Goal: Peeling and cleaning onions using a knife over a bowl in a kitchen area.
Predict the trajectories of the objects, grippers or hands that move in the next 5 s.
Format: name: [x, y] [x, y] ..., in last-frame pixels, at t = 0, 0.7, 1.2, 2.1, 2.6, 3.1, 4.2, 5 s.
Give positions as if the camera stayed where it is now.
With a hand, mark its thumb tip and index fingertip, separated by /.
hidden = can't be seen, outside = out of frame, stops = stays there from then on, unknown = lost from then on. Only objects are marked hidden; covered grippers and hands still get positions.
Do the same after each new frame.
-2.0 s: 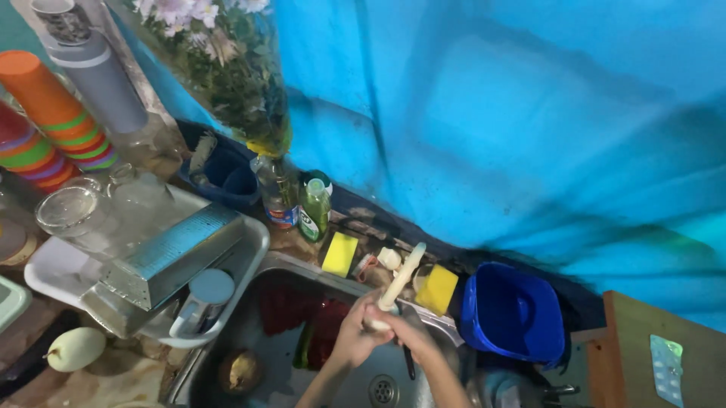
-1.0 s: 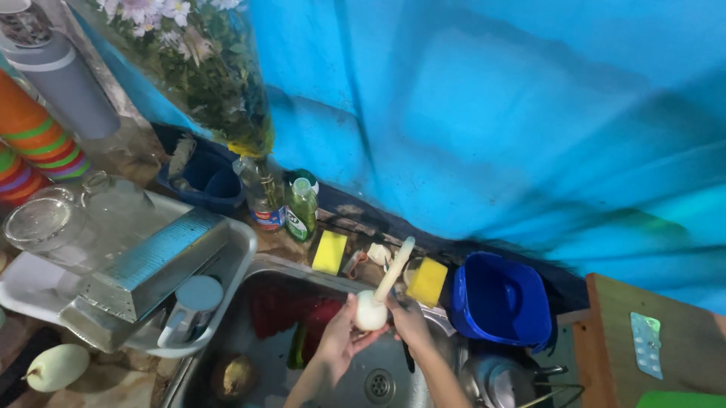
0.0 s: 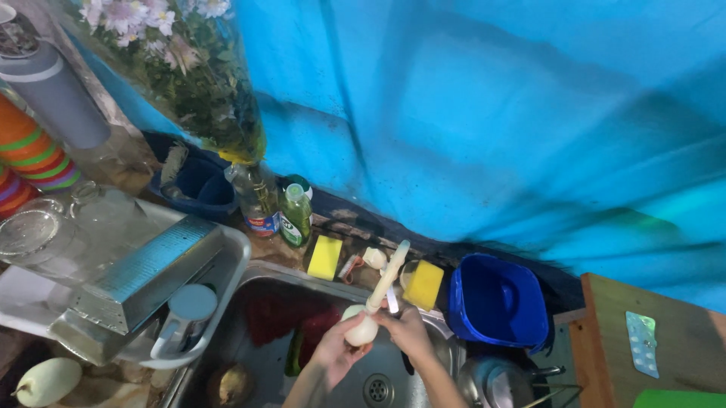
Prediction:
peeled white onion: [360, 326] [359, 324] [337, 344] [318, 381] [310, 399] outside [37, 405] outside
black-handled knife: [399, 326] [398, 330] [347, 316] [373, 263] [356, 368] [357, 401] [272, 396] outside
left hand: [356, 313]/[365, 319] [342, 305]/[366, 315] [329, 325]/[343, 328] [321, 365]/[318, 361] [311, 378]/[320, 375] outside outside/[69, 371] [124, 404]/[137, 376]
right hand: [376, 313]/[376, 306] [376, 313]/[374, 308] [354, 314]/[356, 316] [380, 262]/[376, 251] [370, 401]/[361, 364] outside/[364, 393] outside/[282, 394] outside

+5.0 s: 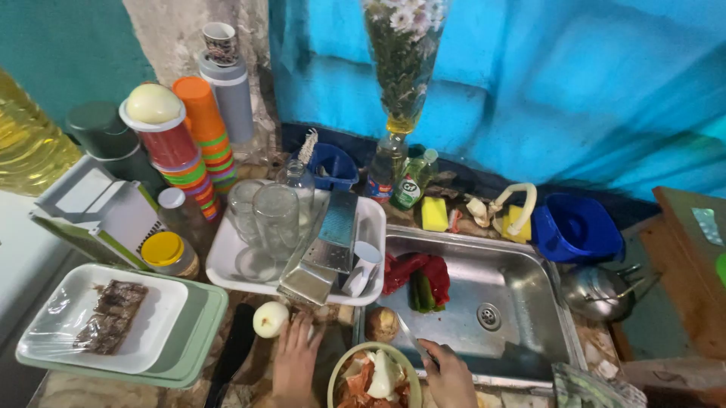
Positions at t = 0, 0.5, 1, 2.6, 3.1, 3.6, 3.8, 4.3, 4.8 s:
black-handled knife: [416, 343] [436, 328] [363, 312] [364, 318] [370, 314] [349, 311] [346, 306] [345, 315] [356, 320]
left hand: [311, 349]/[320, 324] [318, 349]/[315, 312] [399, 365]/[408, 351] [402, 348]/[400, 341] [411, 346]/[409, 337] [392, 342]/[387, 333] [390, 338]/[386, 331] [390, 346]/[386, 338] [399, 350]/[396, 342]
right hand: [426, 359]/[424, 340] [435, 355]/[426, 331] [382, 336]/[376, 316] unknown

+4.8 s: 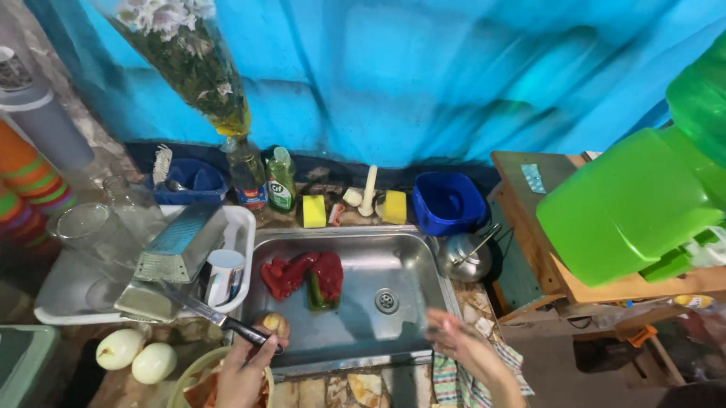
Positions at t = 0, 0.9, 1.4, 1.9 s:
black-handled knife: [222, 321] [267, 240] [273, 234] [275, 240]
left hand: [272, 340]/[272, 333] [292, 257]/[293, 262] [295, 256]/[296, 268] [282, 263]/[287, 274]
right hand: [431, 328]/[427, 317] [334, 310]/[333, 278] outside/[186, 388] outside

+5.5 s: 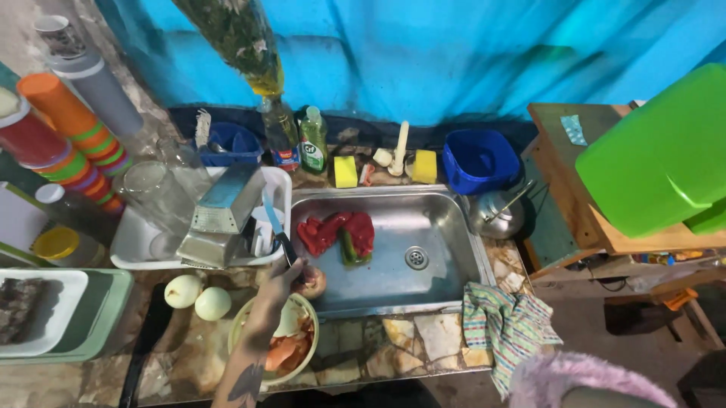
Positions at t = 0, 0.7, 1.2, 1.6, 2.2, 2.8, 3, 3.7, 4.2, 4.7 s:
black-handled knife: [280, 235] [291, 265] [271, 315] [283, 328] stops
striped dish towel: [505, 329] [505, 329] [505, 329] [505, 329] [505, 329] [448, 345] [440, 313] [428, 339] [435, 292] [436, 313]
left hand: [300, 262]/[308, 266] [306, 294]/[312, 291] [300, 355]/[293, 340] [306, 370]/[291, 363] [357, 290]/[335, 259] [443, 331]/[429, 296] [461, 332]/[455, 301] [468, 319]/[454, 299] [466, 313]/[421, 272] [433, 308]/[421, 289]

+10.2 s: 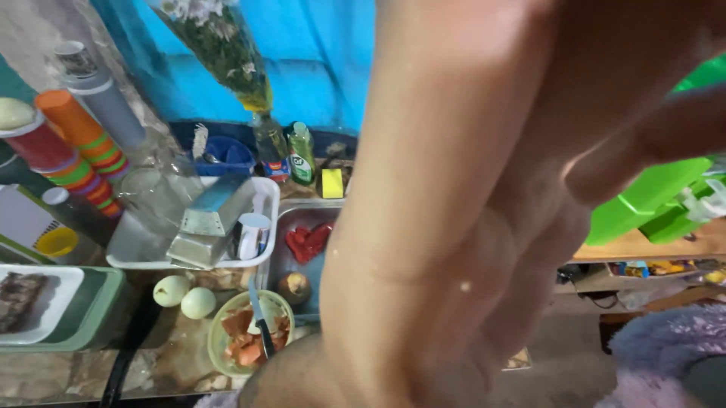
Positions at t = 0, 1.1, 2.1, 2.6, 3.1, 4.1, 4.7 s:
black-handled knife: [261, 322] [261, 322] [261, 322] [257, 331] [365, 263] [396, 292] [362, 253]
striped dish towel: hidden [416, 353] [416, 353] [468, 325] [453, 324] stops
unpeeled brown onion: [295, 287] [295, 287] [295, 287] [295, 287] [295, 287] [315, 279] [339, 243]

